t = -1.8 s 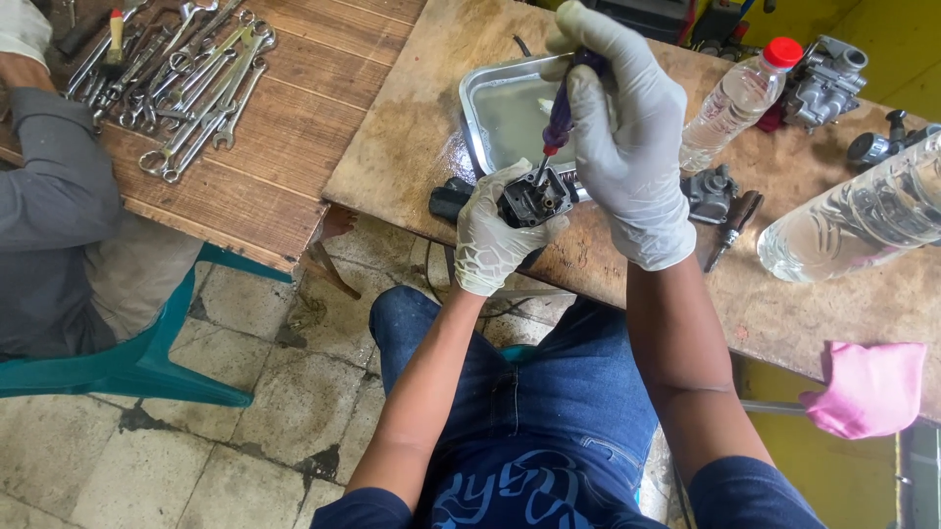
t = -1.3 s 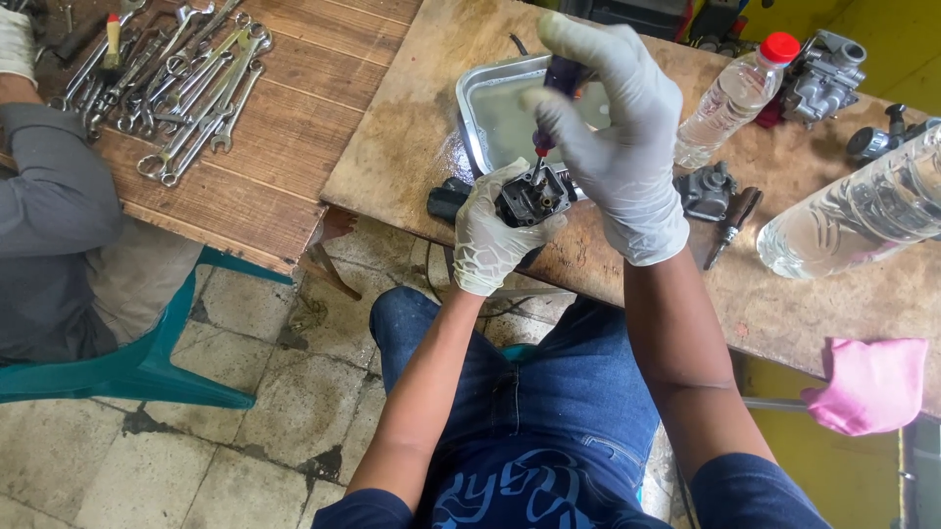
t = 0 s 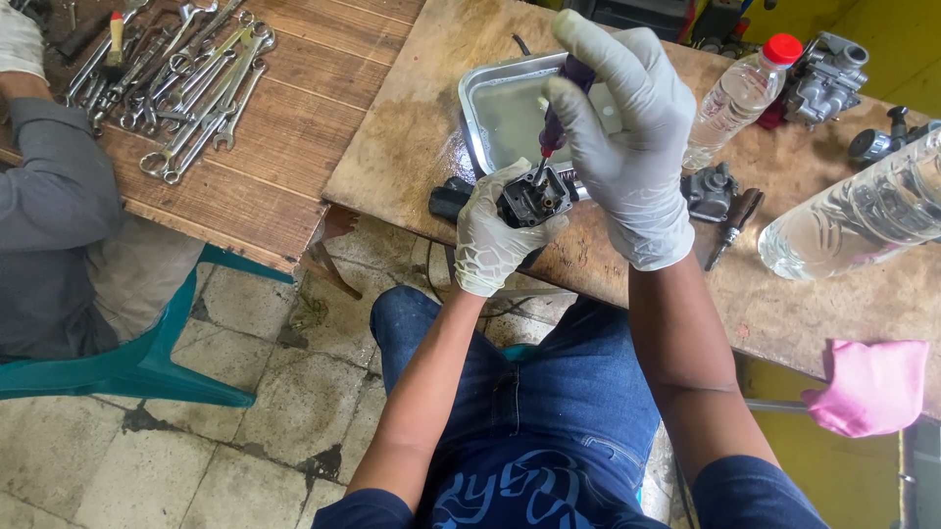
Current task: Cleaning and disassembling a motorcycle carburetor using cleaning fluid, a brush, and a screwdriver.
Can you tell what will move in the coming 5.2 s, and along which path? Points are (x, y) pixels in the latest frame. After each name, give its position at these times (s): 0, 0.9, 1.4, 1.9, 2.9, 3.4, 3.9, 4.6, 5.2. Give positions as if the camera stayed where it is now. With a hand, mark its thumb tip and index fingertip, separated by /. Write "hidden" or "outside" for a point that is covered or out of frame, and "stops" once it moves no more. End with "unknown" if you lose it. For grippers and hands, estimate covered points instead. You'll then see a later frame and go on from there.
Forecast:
grey metal carburetor body: (535, 198) (535, 199) (534, 198) (535, 200) (534, 199) (535, 197) (535, 198) (535, 198) (518, 206)
purple-handled screwdriver: (554, 126) (550, 128) (555, 123) (563, 125) (574, 128) (577, 129) (576, 122) (625, 121) (679, 221)
right hand: (549, 76)/(572, 24) (531, 92)/(562, 18) (578, 89)/(563, 19) (575, 76)/(589, 12) (589, 82)/(591, 27) (581, 78)/(589, 26) (548, 96)/(572, 22) (637, 68)/(611, 35) (535, 193)/(562, 183)

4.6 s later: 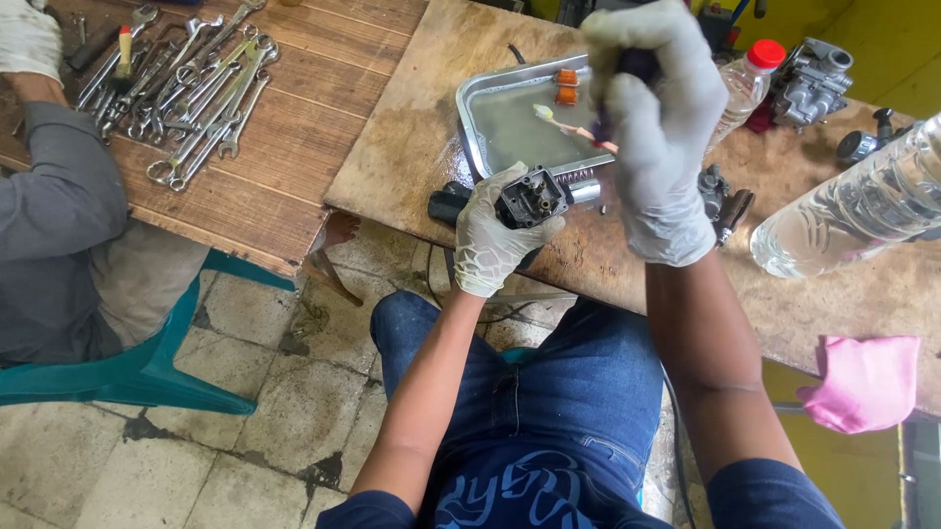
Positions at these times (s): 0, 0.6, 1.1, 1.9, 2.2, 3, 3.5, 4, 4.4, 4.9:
grey metal carburetor body: (531, 200) (514, 207) (524, 212) (543, 215) (547, 213) (559, 204) stops
purple-handled screwdriver: (607, 118) (725, 203) stops
left hand: (564, 220)/(521, 171) (550, 206)/(521, 167) (549, 198)/(527, 168) (569, 213)/(541, 179) (579, 208)/(545, 172) (589, 209)/(552, 170) (592, 215)/(553, 171) (588, 212)/(547, 172) (589, 215)/(548, 169) (592, 220)/(550, 167)
right hand: (621, 72)/(596, 42) (531, 196)/(556, 186) (542, 196)/(559, 180) (561, 196)/(577, 172) (559, 193)/(582, 176) (569, 185)/(586, 166) (570, 188)/(590, 168) (564, 192)/(587, 176) stops

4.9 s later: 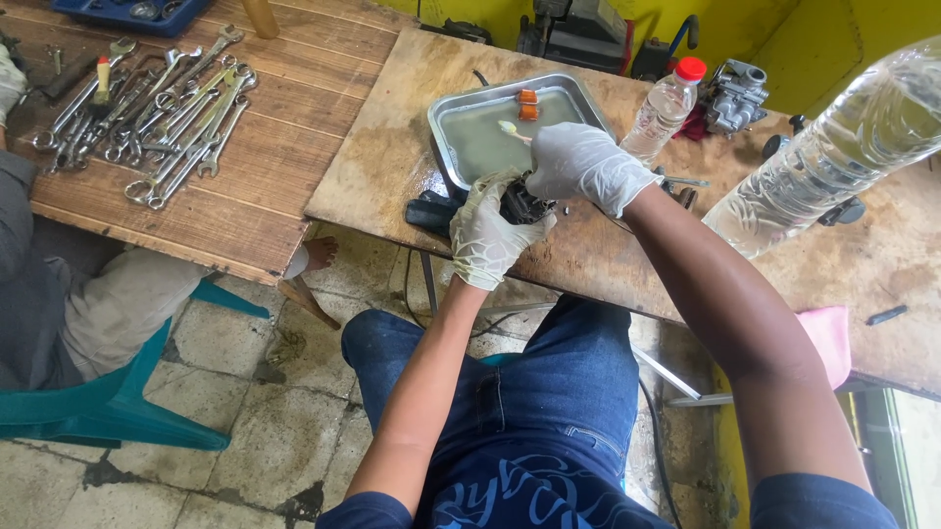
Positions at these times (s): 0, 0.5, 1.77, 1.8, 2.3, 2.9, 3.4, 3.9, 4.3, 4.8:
grey metal carburetor body: (522, 201) (522, 199) (505, 205) (506, 205) (505, 205) (505, 205) (505, 204) (505, 203) (505, 208) (504, 214)
purple-handled screwdriver: (660, 178) (660, 178) (594, 197) (594, 197) (600, 202) (606, 200) (576, 191) (542, 239) (546, 244) (543, 253)
left hand: (555, 213)/(516, 168) (553, 220)/(514, 172) (536, 227)/(495, 177) (536, 228)/(495, 176) (536, 230)/(491, 178) (530, 231)/(491, 174) (522, 233)/(489, 173) (531, 234)/(486, 171) (531, 230)/(488, 176) (520, 236)/(489, 179)
right hand: (528, 189)/(549, 174) (535, 162)/(552, 160) (596, 160)/(577, 155) (596, 164)/(577, 159) (610, 174)/(604, 145) (601, 185)/(614, 143) (552, 199)/(554, 190) (523, 229)/(544, 232) (525, 231)/(535, 221) (524, 241)/(533, 233)

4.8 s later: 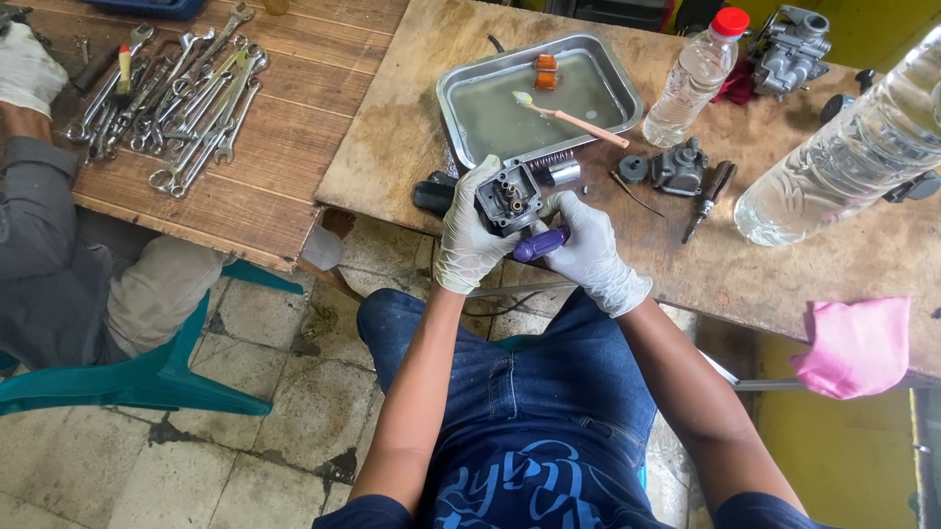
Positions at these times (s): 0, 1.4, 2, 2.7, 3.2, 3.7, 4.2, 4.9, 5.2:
grey metal carburetor body: (510, 198) (506, 197) (494, 181) (473, 177) (450, 172) (449, 172) (448, 172) (455, 99) (464, 93)
purple-handled screwdriver: (551, 241) (551, 242) (588, 225) (589, 224) (589, 223) (589, 224) (589, 227) stops
left hand: (528, 221)/(493, 161) (534, 226)/(488, 162) (528, 207)/(471, 151) (499, 183)/(462, 160) (420, 167)/(437, 152) (415, 169)/(434, 151) (412, 167)/(437, 151) (449, 75)/(450, 72) (480, 95)/(454, 67)
right hand: (535, 225)/(543, 217) (530, 232)/(543, 208) (589, 242)/(597, 218) (587, 242)/(593, 215) (588, 243)/(594, 216) (588, 243)/(594, 216) (584, 242)/(593, 215) (564, 172)/(572, 141) (572, 133)/(585, 121)

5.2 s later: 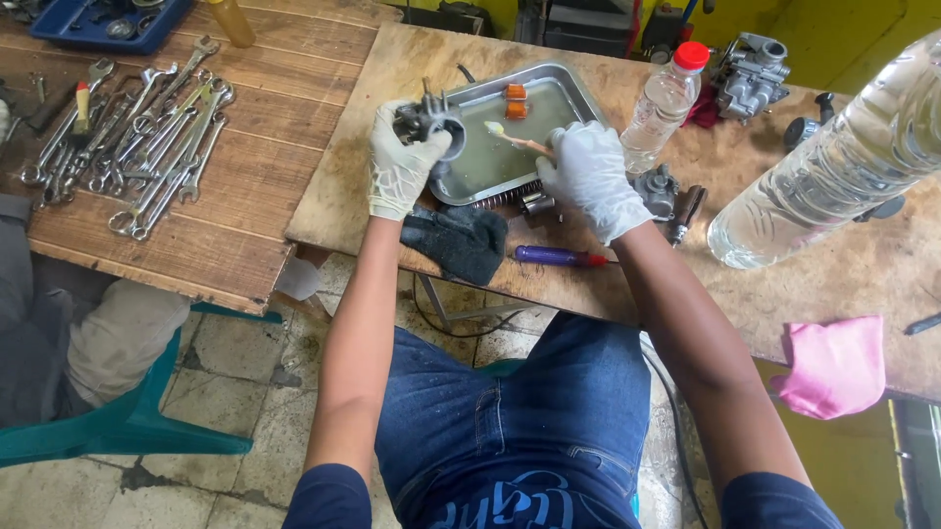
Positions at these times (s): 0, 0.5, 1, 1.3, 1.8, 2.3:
grey metal carburetor body: (431, 129) (460, 121) (474, 130) stops
peach toothbrush: (538, 147) (537, 138) (534, 140) (545, 135) (492, 124) (511, 140)
left hand: (447, 131)/(420, 104) (478, 144)/(450, 97) (489, 154)/(458, 95) (487, 155)/(452, 95) (486, 156)/(457, 113) (484, 148)/(457, 124)
right hand: (543, 163)/(554, 150) (558, 149)/(556, 152) (558, 154)/(550, 149) (560, 144)/(546, 139) (514, 137)/(498, 135) (528, 151)/(523, 141)

